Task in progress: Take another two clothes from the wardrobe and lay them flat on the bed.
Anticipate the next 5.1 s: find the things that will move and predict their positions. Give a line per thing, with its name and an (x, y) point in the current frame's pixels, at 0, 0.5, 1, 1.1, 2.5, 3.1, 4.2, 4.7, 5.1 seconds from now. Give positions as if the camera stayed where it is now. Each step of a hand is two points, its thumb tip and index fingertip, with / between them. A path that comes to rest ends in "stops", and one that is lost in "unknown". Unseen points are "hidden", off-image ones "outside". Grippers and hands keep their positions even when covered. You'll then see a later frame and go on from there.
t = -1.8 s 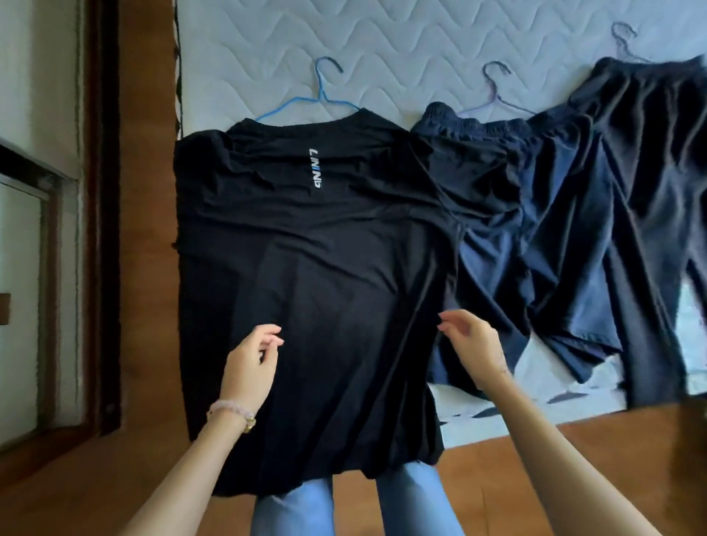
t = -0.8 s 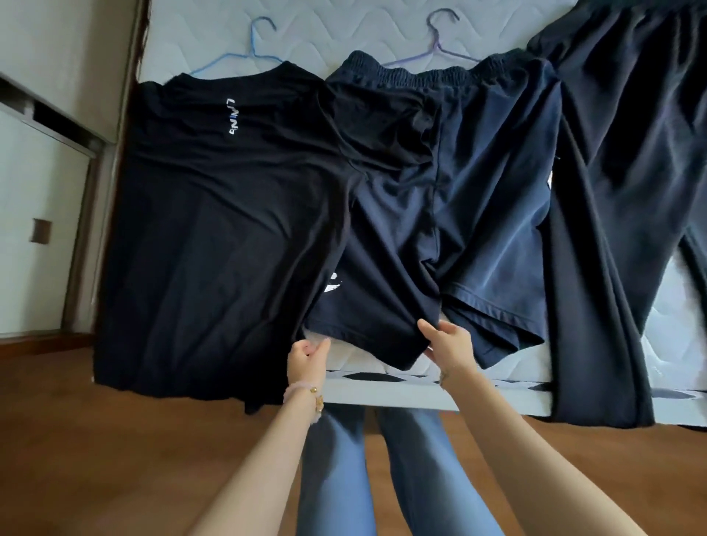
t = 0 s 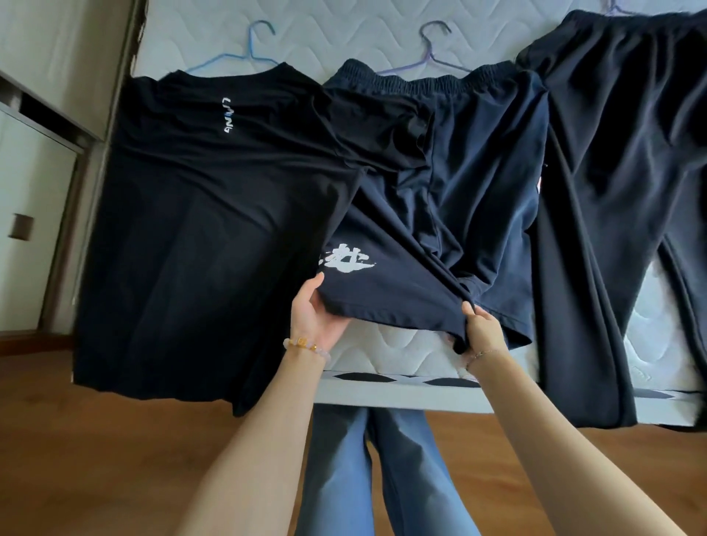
navy printed shorts on purple hanger: (436, 210) (427, 216) (420, 225) (419, 225) (445, 211) (451, 219) (458, 235) (440, 236) (434, 237)
black trousers on purple hanger: (630, 188) (630, 188) (630, 188) (630, 188) (630, 188) (630, 188) (630, 188) (630, 188) (659, 206)
left hand: (332, 274)/(345, 262) (316, 299)/(303, 274) (279, 331)/(270, 325) (268, 332)/(266, 324) (460, 270)/(460, 266) (651, 313)/(643, 306) (460, 339)/(452, 350) (447, 377)/(439, 379) (564, 407)/(562, 399)
right hand: (462, 305)/(449, 305) (480, 320)/(471, 334) (411, 367)/(415, 372) (419, 377)/(424, 375) (561, 327)/(558, 308) (617, 302)/(588, 293) (606, 318)/(604, 334) (634, 351)/(626, 352) (617, 383)/(611, 382)

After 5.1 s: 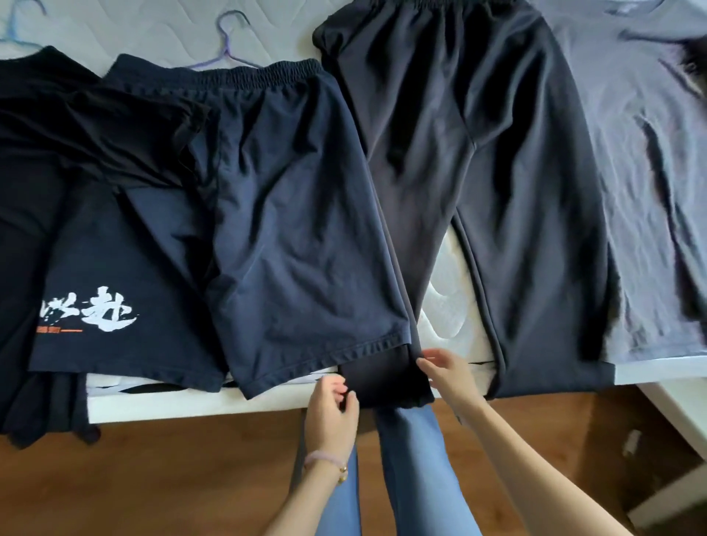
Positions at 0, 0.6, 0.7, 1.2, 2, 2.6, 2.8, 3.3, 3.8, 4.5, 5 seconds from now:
navy printed shorts on purple hanger: (226, 227) (226, 227) (226, 227) (226, 227) (226, 227) (223, 232) (221, 221) (230, 235) (226, 232) (251, 228) (240, 241)
black trousers on purple hanger: (475, 182) (477, 174) (483, 177) (471, 184) (474, 194) (480, 198) stops
left hand: (355, 394)/(352, 386) (377, 374)/(373, 375) (376, 380)/(381, 377) (355, 396)/(365, 382) (345, 450)/(340, 440) (332, 315)/(328, 327) (283, 304)/(282, 306) (427, 354)/(427, 339) (295, 359)/(285, 370) (326, 364)/(323, 364) (382, 411)/(388, 408)
right hand: (417, 361)/(413, 361) (425, 349)/(418, 351) (412, 350)/(408, 354) (478, 337)/(475, 343) (487, 409)/(482, 411) (412, 352)/(391, 320) (403, 373)/(380, 341) (468, 323)/(447, 311) (424, 313)/(426, 302) (447, 290)/(449, 289) (567, 333)/(560, 324)

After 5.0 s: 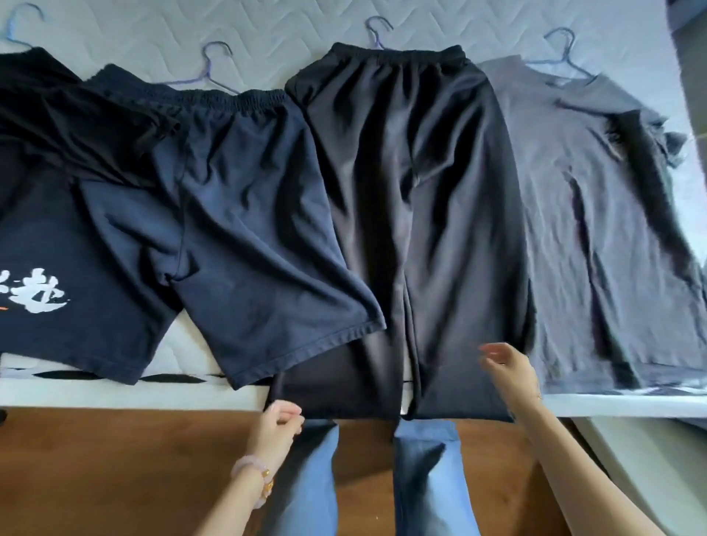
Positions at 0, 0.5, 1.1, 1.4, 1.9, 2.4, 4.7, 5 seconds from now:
gray cat T-shirt on blue hanger: (597, 227) (597, 227) (597, 227) (595, 241) (607, 240) (609, 262) (602, 270) (663, 279)
left hand: (301, 419)/(306, 416) (422, 389)/(412, 376) (534, 364)/(526, 367) (529, 362)/(533, 366) (542, 368)/(551, 373) (533, 415)/(529, 420) (550, 433)/(522, 428) (648, 386)/(665, 384)
right hand: (484, 358)/(480, 350) (566, 368)/(558, 363) (672, 362)/(676, 361) outside outside outside outside outside

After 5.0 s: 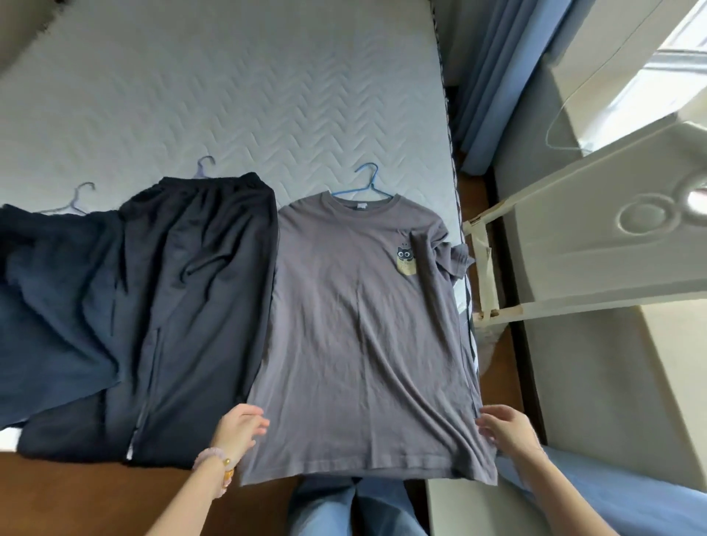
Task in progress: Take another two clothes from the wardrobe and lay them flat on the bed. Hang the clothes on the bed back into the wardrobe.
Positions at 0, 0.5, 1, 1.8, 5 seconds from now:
gray cat T-shirt on blue hanger: (365, 337) (365, 337) (366, 291) (376, 280) hidden
left hand: (256, 422)/(264, 419) (321, 330)/(330, 330) (407, 228)/(415, 223) (424, 201)/(423, 201) unknown
right hand: (485, 423)/(478, 417) (487, 363)/(481, 358) (466, 274)/(470, 252) (515, 227)/(513, 227) unknown

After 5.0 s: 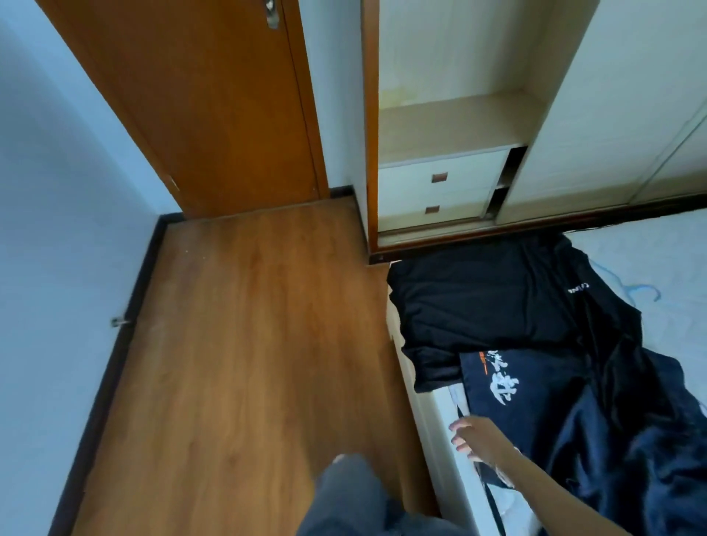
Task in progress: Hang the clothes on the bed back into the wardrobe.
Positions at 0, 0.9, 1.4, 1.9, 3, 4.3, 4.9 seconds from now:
black Li-Ning T-shirt on blue hanger: (492, 301) (492, 301) (492, 301) (492, 301) (532, 265) (470, 460) outside

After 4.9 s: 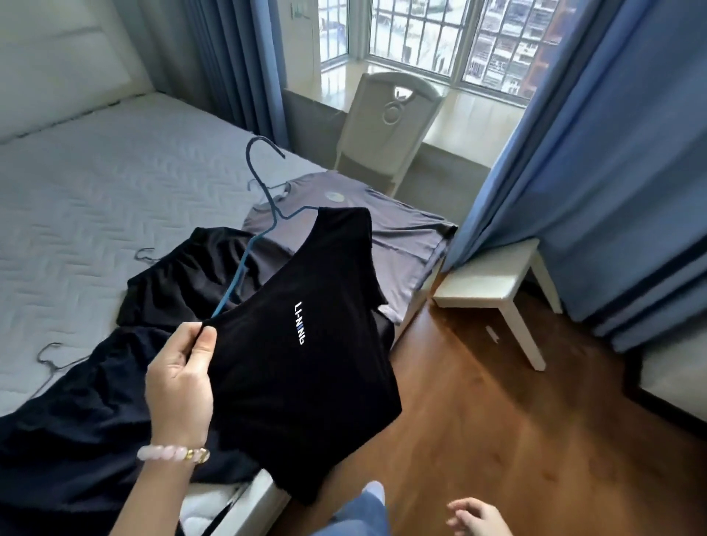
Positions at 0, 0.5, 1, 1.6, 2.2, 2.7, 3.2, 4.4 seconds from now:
black Li-Ning T-shirt on blue hanger: (304, 370) (314, 324) (326, 277) (308, 284) (322, 288) (319, 288) (307, 263) (473, 356)
gray cat T-shirt on blue hanger: (381, 232) (381, 232) (381, 232) (381, 232) (323, 211) (320, 209) (346, 165) (522, 174)
left hand: (212, 324)/(222, 341) (273, 234)/(284, 242) (292, 170)/(302, 172) (261, 233)/(265, 228) (258, 243)/(258, 256) (256, 244)/(257, 255) (261, 204)/(264, 207) outside
right hand: (453, 516)/(443, 517) (468, 359)/(458, 360) (408, 207)/(403, 206) (324, 190)/(316, 190) (292, 179)/(287, 179) (298, 178)/(303, 178) (323, 117)/(333, 118) (497, 157)/(504, 166)

